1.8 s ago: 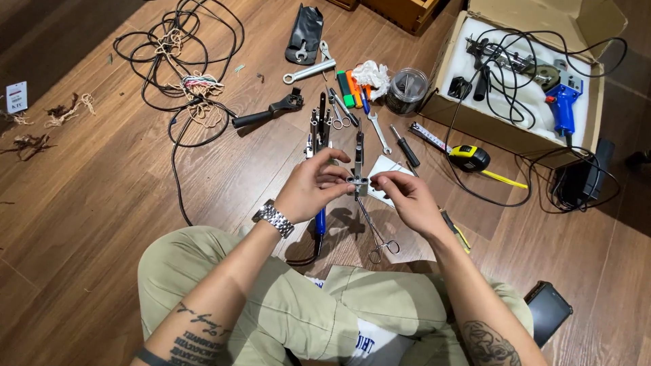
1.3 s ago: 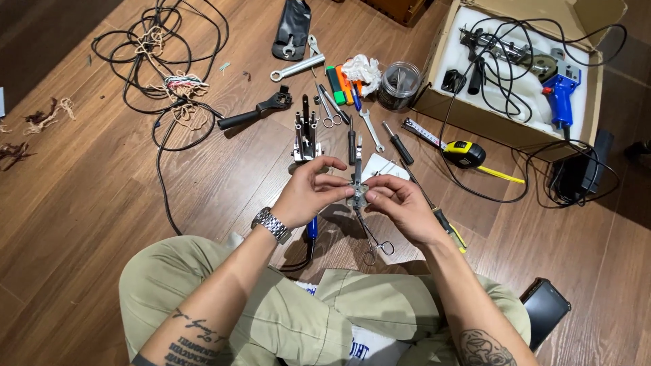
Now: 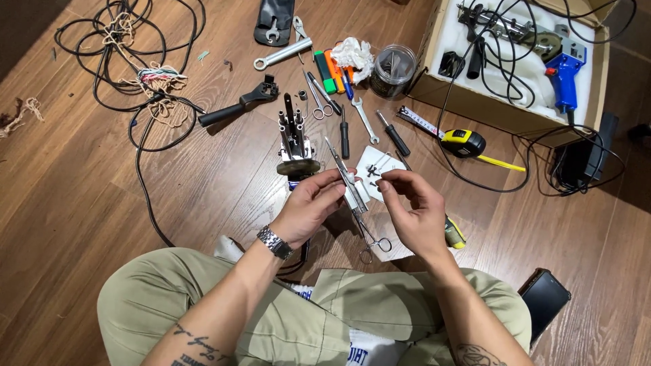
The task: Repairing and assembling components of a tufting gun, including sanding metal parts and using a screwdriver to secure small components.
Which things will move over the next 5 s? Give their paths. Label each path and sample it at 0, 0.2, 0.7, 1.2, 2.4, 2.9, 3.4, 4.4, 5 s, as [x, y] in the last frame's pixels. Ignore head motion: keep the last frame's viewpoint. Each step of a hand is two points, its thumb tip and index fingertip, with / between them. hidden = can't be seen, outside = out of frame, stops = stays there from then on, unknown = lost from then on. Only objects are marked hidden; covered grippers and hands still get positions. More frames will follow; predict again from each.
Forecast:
metal scissor-blade assembly with slider block: [350, 185] [349, 185] [353, 187] [351, 190] [332, 195] stops
small thin metal part: hidden hidden hidden hidden [420, 143] [394, 173] [396, 162] [372, 171] [371, 173]
left hand: [344, 188]/[353, 171] [345, 186]/[352, 169] [344, 186]/[354, 177] [340, 183]/[351, 187] [336, 204]/[332, 200] [332, 209]/[331, 209] [343, 201]/[340, 204] [342, 203]/[342, 198] [349, 197]/[345, 192]
right hand: [383, 184]/[385, 174] [381, 184]/[380, 175] [379, 184]/[376, 176] [365, 196]/[362, 185] [421, 154]/[416, 149] [393, 183]/[396, 173] [390, 171]/[390, 165] [368, 177]/[370, 168] [370, 174]/[371, 167]

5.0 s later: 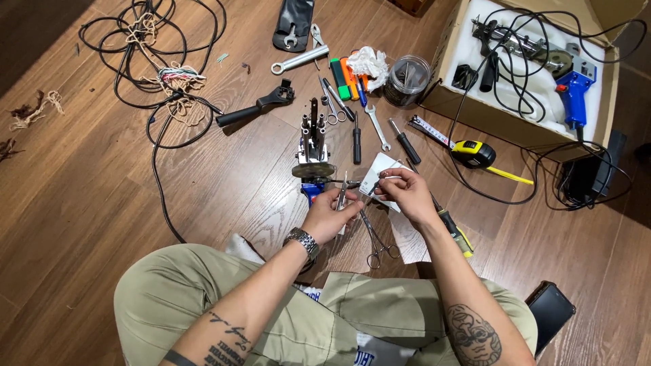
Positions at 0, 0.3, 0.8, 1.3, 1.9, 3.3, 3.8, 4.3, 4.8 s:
small thin metal part: [380, 181] [379, 181] [377, 181] [354, 180] [363, 185] [369, 185] [371, 183] [371, 188] [374, 187]
left hand: [360, 203]/[355, 199] [358, 204]/[354, 201] [359, 204]/[356, 201] [354, 186]/[352, 184] [363, 195]/[362, 190] [359, 199]/[362, 193] [362, 201]/[365, 194] [349, 200]/[355, 188] [355, 198]/[357, 177]
right hand: [380, 182]/[381, 174] [376, 187]/[379, 176] [374, 183]/[378, 175] [361, 202]/[356, 190] [365, 187]/[367, 171] [373, 180]/[363, 187] [375, 182]/[367, 188] [382, 190]/[379, 176] [382, 191]/[380, 181]

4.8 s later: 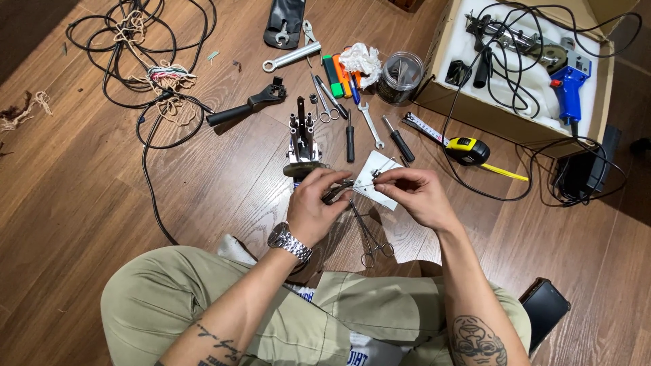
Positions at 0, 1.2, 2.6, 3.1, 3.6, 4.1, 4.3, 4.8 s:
metal scissor-blade assembly with slider block: [337, 190] [338, 198] [325, 189] [321, 187] stops
small thin metal part: [367, 185] [364, 190] [356, 182] [350, 177] stops
left hand: [349, 196]/[350, 175] [352, 197]/[355, 189] [347, 198]/[348, 189] [347, 192]/[346, 188] [347, 189]/[344, 184] stops
right hand: [375, 189]/[373, 179] [370, 193]/[367, 185] [361, 185]/[359, 182] [351, 182]/[351, 171] stops

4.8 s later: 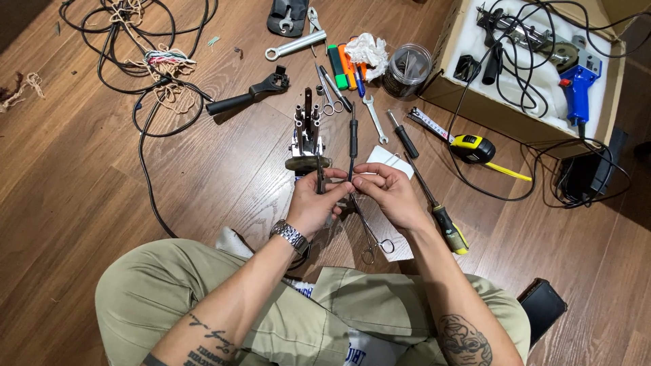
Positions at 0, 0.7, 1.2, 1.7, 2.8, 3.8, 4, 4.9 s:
right hand: [354, 182]/[354, 168] [354, 182]/[354, 168] [354, 182]/[354, 168] [353, 182]/[353, 168] [353, 181]/[354, 167] [353, 181]/[353, 168] [354, 180]/[354, 168] [361, 178]/[367, 162]

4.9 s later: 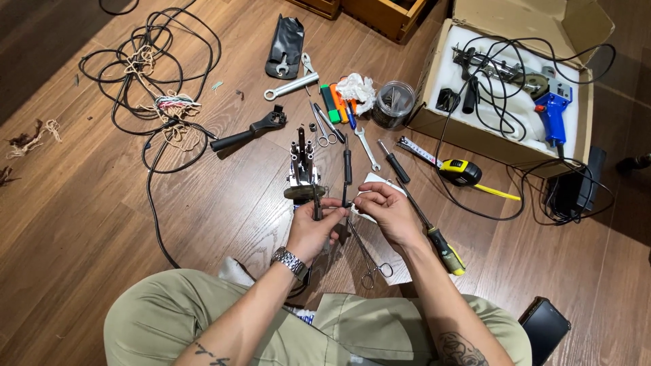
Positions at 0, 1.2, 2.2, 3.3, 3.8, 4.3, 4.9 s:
metal scissor-blade assembly with slider block: [317, 207] [318, 208] [340, 222] [347, 220] [338, 257] hidden hidden
small thin metal part: [346, 198] [346, 199] [395, 178] [398, 178] hidden hidden hidden
left hand: [343, 211]/[343, 206] [344, 210]/[343, 205] [356, 236]/[355, 229] [346, 243]/[343, 218] [270, 241]/[257, 215] outside unknown
right hand: [356, 203]/[361, 188] [352, 202]/[355, 188] [395, 177]/[398, 170] [400, 175]/[403, 168] [325, 214]/[323, 201] [211, 261]/[210, 256] [115, 189]/[106, 186]

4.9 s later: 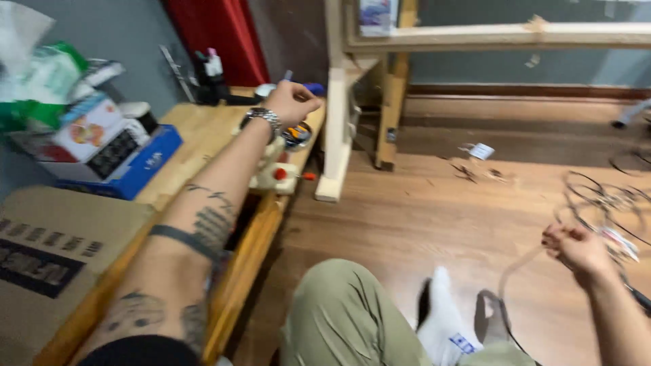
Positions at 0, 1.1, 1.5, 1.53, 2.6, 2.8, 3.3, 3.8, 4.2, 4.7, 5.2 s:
left hand: [321, 101]/[316, 106] [276, 61]/[271, 66] [187, 67]/[186, 67] [188, 67]/[187, 67] [205, 79]/[194, 82] [202, 78]/[195, 83] [198, 74]/[195, 81] [205, 80]/[198, 80] [202, 80]/[198, 84] [186, 76]/[186, 75] [205, 34]/[202, 32]
right hand: [547, 237]/[550, 232] [310, 47]/[308, 57] [246, 41]/[247, 52] [244, 40]/[246, 51] [236, 50]/[236, 61] [233, 52]/[233, 62] [231, 53]/[233, 64] [230, 51]/[232, 62] [232, 48]/[232, 57] [238, 44]/[237, 54] [254, 35]/[253, 39]

